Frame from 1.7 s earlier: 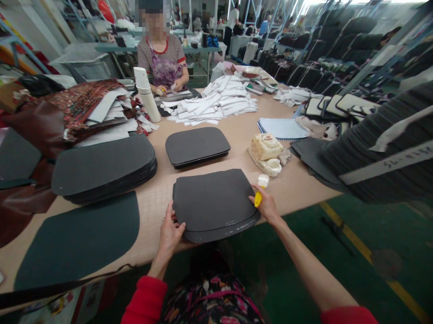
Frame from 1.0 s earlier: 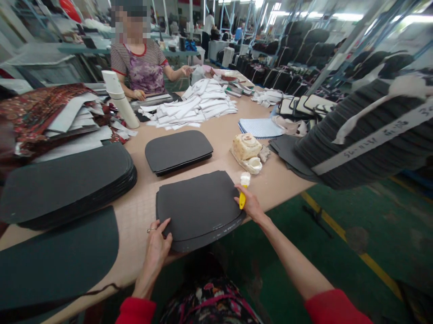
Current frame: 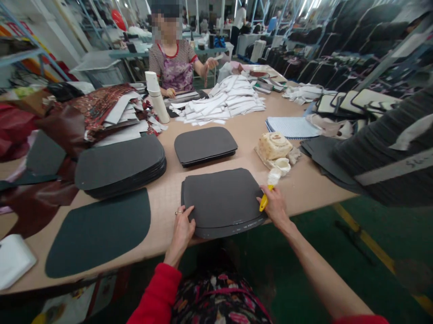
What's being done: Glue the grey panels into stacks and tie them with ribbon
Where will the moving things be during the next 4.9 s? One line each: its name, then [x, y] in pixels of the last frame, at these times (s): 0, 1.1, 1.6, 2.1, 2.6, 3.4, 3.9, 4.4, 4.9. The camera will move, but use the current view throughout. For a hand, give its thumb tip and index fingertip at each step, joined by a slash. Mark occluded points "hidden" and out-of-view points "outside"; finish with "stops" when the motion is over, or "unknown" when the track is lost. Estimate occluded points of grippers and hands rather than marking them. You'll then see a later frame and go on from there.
yellow-handled glue brush: [269, 191] [265, 202] [265, 198] [265, 198] [265, 198] [265, 198] [242, 189] stops
grey rounded panel: [223, 199] [221, 208] [222, 201] [225, 197] [223, 196] [223, 204] [224, 204] [219, 207] [218, 208]
left hand: [191, 218]/[193, 207] [187, 225]/[191, 215] [229, 178]/[231, 175] [235, 173]/[237, 172] [235, 171]/[237, 172] [237, 174]/[240, 168] [190, 198]/[189, 190] [184, 204]/[183, 196] [183, 206]/[184, 201]
right hand: [260, 197]/[258, 188] [261, 205]/[254, 199] [259, 202]/[254, 195] [259, 202]/[255, 194] [258, 201]/[254, 194] [258, 202]/[255, 195] [234, 195]/[231, 189] [235, 199]/[235, 194] [234, 199]/[233, 191]

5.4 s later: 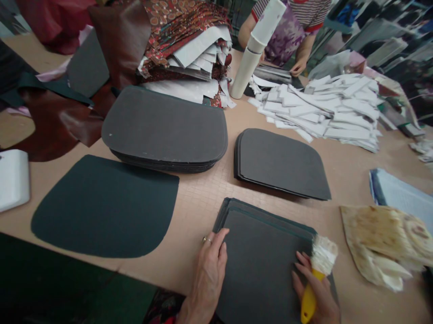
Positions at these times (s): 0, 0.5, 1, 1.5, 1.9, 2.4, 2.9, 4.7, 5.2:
yellow-handled glue brush: [317, 279] [317, 279] [317, 278] [316, 277] [314, 275] [274, 253] [320, 278] hidden hidden
left hand: [223, 244]/[227, 229] [221, 244]/[228, 228] [222, 244]/[227, 227] [220, 242]/[227, 226] [224, 243]/[244, 226] [243, 254]/[255, 232] [250, 248]/[260, 227] unknown
right hand: [294, 272]/[298, 259] [294, 271]/[298, 256] [294, 271]/[296, 259] [293, 273]/[295, 261] [295, 273]/[295, 263] [267, 256]/[263, 246] [311, 280]/[309, 267] unknown

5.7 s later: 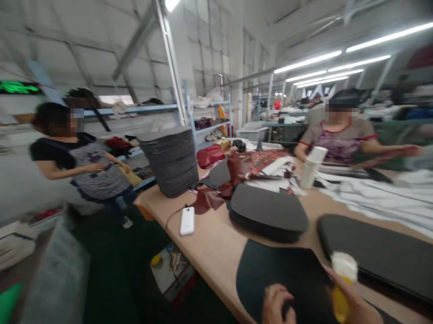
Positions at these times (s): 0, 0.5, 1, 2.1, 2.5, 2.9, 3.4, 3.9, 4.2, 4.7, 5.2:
yellow-handled glue brush: [343, 286] outside outside [355, 225] [346, 211] [342, 196] [352, 192] [399, 204] outside outside outside
dark green rounded panel: [288, 283] outside outside outside stops
left hand: [294, 313]/[297, 300] outside outside [401, 279]/[388, 262] [394, 268]/[387, 261] [392, 266]/[385, 260] [399, 273]/[386, 260] [390, 281]/[383, 265] [377, 271]/[383, 261] [375, 268]/[384, 259] [374, 265]/[384, 259]
right hand: [333, 287]/[329, 268] outside outside [348, 222]/[346, 226] [338, 210]/[339, 213] [335, 195]/[337, 197] [348, 192]/[345, 193] [390, 203]/[387, 205] outside/[430, 215] outside outside

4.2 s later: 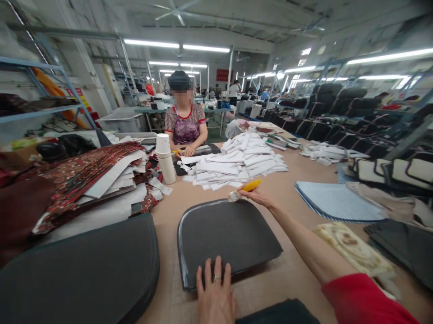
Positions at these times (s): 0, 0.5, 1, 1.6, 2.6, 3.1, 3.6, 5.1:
yellow-handled glue brush: [245, 189] [267, 196] [289, 221] [344, 295] [284, 271] [331, 259] [410, 314] hidden
grey rounded panel: [228, 238] [228, 238] [228, 238] [228, 238] [228, 238] [228, 238] [229, 232] outside
left hand: [228, 290]/[229, 266] [226, 291]/[229, 265] [224, 288]/[229, 265] [204, 262]/[209, 245] [185, 265]/[196, 240] [237, 278]/[235, 244] [229, 257]/[236, 257] outside
right hand: [240, 191]/[239, 191] [260, 195]/[259, 196] [281, 217]/[278, 217] [321, 284]/[313, 275] [274, 265]/[273, 269] [323, 252]/[319, 256] [379, 291]/[353, 270] unknown

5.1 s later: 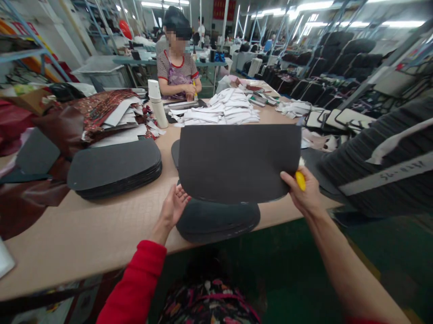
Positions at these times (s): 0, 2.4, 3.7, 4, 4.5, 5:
yellow-handled glue brush: [300, 176] [253, 190] [253, 193] [254, 193] [250, 199] [254, 206]
grey rounded panel: [238, 163] [212, 199] [212, 200] [212, 201] [212, 202] [213, 205]
right hand: [282, 174]/[285, 168] [244, 197]/[245, 184] [244, 198]/[245, 189] [245, 198]/[245, 188] [246, 200]/[243, 192] [248, 207]/[245, 196]

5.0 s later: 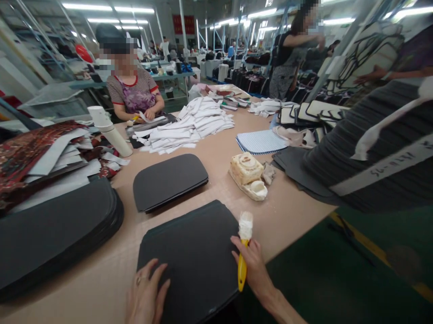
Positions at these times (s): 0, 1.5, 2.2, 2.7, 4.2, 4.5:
yellow-handled glue brush: [244, 249] [246, 246] [219, 235] [226, 240] stops
grey rounded panel: [189, 265] [197, 245] [201, 261] [192, 271] [186, 270] [186, 271]
left hand: [163, 275]/[167, 265] [212, 208]/[214, 212] [183, 253]/[187, 238] [145, 281]/[142, 268] [140, 280]/[147, 266] [137, 280]/[145, 265]
right hand: [237, 251]/[231, 238] [239, 250]/[234, 236] [214, 244]/[210, 236] [216, 251]/[215, 240] stops

